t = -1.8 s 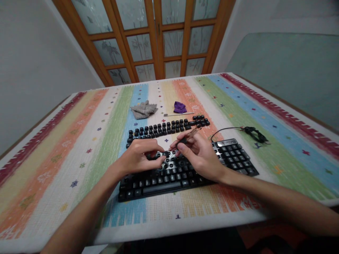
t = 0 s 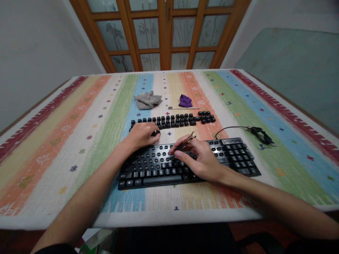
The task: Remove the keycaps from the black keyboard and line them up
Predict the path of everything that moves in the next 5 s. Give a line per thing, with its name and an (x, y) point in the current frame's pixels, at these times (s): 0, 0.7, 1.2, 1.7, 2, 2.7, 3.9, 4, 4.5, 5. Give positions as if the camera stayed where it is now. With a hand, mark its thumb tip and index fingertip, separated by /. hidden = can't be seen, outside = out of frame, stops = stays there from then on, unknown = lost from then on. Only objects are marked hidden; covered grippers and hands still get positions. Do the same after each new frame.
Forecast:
black wire keycap puller: (183, 144) (178, 154) (172, 157) (176, 159) (172, 158) (166, 141) (180, 134) (181, 135) (182, 141) (185, 141)
black keycap: hidden hidden hidden hidden hidden (161, 163) (165, 149) stops
left hand: (157, 134)/(158, 133) (153, 136)/(154, 131) (154, 147)/(153, 148) (156, 151)/(156, 153) (156, 151)/(156, 153) (156, 151)/(155, 152) (165, 154)/(167, 149) (165, 154)/(167, 150) (165, 156)/(165, 157) (165, 153)/(164, 148)
right hand: (176, 154)/(174, 149) (172, 161)/(169, 159) (166, 162)/(163, 161) (171, 165)/(168, 165) (167, 165)/(163, 164) (161, 151)/(162, 148) (174, 138)/(178, 136) (174, 141)/(177, 137) (173, 149)/(172, 146) (176, 149)/(174, 147)

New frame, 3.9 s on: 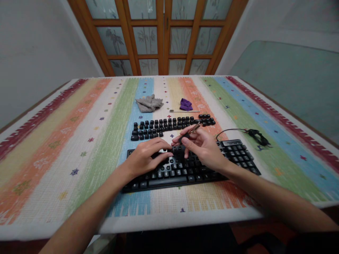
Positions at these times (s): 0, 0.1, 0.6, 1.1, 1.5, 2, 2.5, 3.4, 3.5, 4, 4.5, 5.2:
black wire keycap puller: (186, 135) (187, 136) (188, 142) (191, 142) (192, 146) (193, 140) (195, 142) (193, 147) (192, 147) (190, 150) (187, 157) (180, 159)
black keycap: (172, 150) (172, 150) (174, 153) (173, 151) (178, 153) (178, 149) (169, 133) (165, 133) stops
left hand: (171, 155)/(173, 150) (171, 155)/(172, 151) (171, 157)/(171, 158) (171, 155)/(170, 149) (175, 156)/(179, 153) (174, 152)/(179, 150) (169, 135)/(168, 134) (165, 134)/(164, 134) (164, 135)/(164, 133) (164, 135)/(163, 132) (160, 146)/(156, 147) (162, 148)/(156, 151)
right hand: (181, 139)/(183, 137) (181, 141)/(183, 138) (180, 149)/(179, 147) (183, 150)/(181, 148) (186, 153)/(183, 151) (186, 148)/(185, 146) (187, 150)/(185, 148) (185, 155)/(183, 154) (184, 155)/(183, 155) (184, 160)/(181, 157) (182, 163)/(178, 163) (177, 166)/(173, 165)

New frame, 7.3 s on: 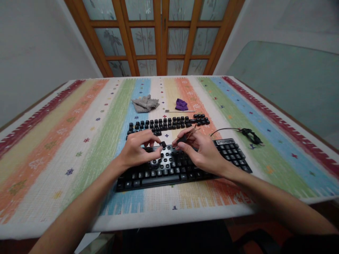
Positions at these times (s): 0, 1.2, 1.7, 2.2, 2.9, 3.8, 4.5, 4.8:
black wire keycap puller: (185, 137) (193, 139) (187, 153) (181, 156) (178, 155) (174, 142) (183, 139) (187, 139)
black keycap: (163, 145) (164, 132) stops
black keycap: hidden hidden hidden hidden hidden (173, 160) (174, 153) (175, 153)
left hand: (161, 146)/(161, 145) (162, 133)/(161, 134) (162, 140)/(160, 140) (162, 153)/(160, 149) (161, 153)/(159, 149) (162, 153)/(159, 148) (174, 158)/(174, 153) (174, 157)/(173, 156)
right hand: (178, 144)/(178, 141) (187, 146)/(186, 142) (182, 160)/(180, 159) (178, 162)/(175, 161) (175, 160)/(173, 160) (173, 151)/(172, 150) (179, 145)/(179, 140) (182, 146)/(181, 142)

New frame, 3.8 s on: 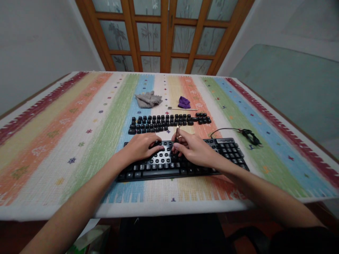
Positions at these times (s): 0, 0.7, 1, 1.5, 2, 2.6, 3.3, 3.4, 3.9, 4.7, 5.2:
black wire keycap puller: (176, 137) (186, 134) (190, 135) (194, 136) (198, 134) (197, 137) (193, 143) (193, 144) (192, 149) (183, 142) (186, 135)
black keycap: (174, 155) (176, 147) (177, 148) (181, 147) (172, 128) stops
black keycap: hidden hidden hidden hidden hidden hidden hidden hidden hidden (179, 159) (179, 152)
left hand: (163, 148)/(161, 143) (175, 152)/(175, 148) (175, 152)/(174, 151) (181, 151)/(178, 151) (171, 130)/(170, 128) (168, 130)/(167, 128) (166, 130)/(165, 128) (166, 130)/(165, 128) (167, 143)/(161, 144) (167, 143)/(162, 144) (168, 143)/(165, 142)
right hand: (174, 146)/(174, 144) (181, 140)/(181, 135) (185, 141)/(183, 138) (190, 140)/(190, 137) (192, 139)/(192, 136) (190, 143)/(190, 140) (187, 150)/(186, 147) (187, 152)/(186, 149) (186, 155)/(184, 154) (179, 150)/(179, 148) (183, 141)/(182, 138)

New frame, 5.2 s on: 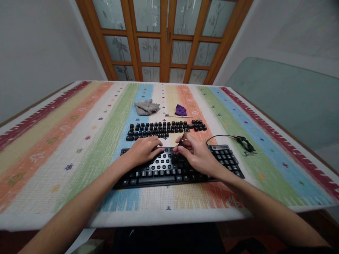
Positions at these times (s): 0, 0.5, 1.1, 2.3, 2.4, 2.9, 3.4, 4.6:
black wire keycap puller: (181, 142) (187, 142) (192, 144) (191, 152) (192, 152) (192, 152) (194, 153) (190, 156)
black keycap: (174, 159) (177, 153) (180, 154) (170, 135) stops
left hand: (164, 149)/(161, 149) (178, 157)/(177, 152) (179, 158)/(176, 157) (169, 136)/(166, 136) (169, 136)/(166, 135) (168, 137)/(166, 135) (170, 135)/(169, 135) (165, 151)/(161, 150)
right hand: (178, 148)/(177, 145) (184, 147)/(183, 144) (190, 149)/(187, 145) (187, 159)/(185, 157) (187, 159)/(185, 157) (187, 158)/(185, 156) (188, 159)/(186, 156) (184, 161)/(183, 160)

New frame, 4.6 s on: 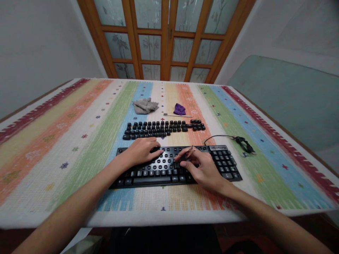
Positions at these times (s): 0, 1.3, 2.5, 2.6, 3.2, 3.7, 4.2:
black wire keycap puller: (186, 156) (188, 138) (199, 143) (199, 143) (202, 141) stops
black keycap: hidden (176, 154) (185, 155) (185, 154) (184, 150) stops
left hand: (161, 151)/(159, 150) (177, 162)/(177, 151) (183, 159)/(185, 157) (183, 158)/(185, 156) (180, 152)/(186, 149) (181, 151)/(183, 150) (184, 153)/(185, 151)
right hand: (180, 161)/(179, 160) (183, 141)/(185, 139) (194, 149)/(195, 144) (194, 150)/(194, 144) (198, 144)/(199, 141) (200, 145)/(201, 142) (196, 148)/(197, 145)

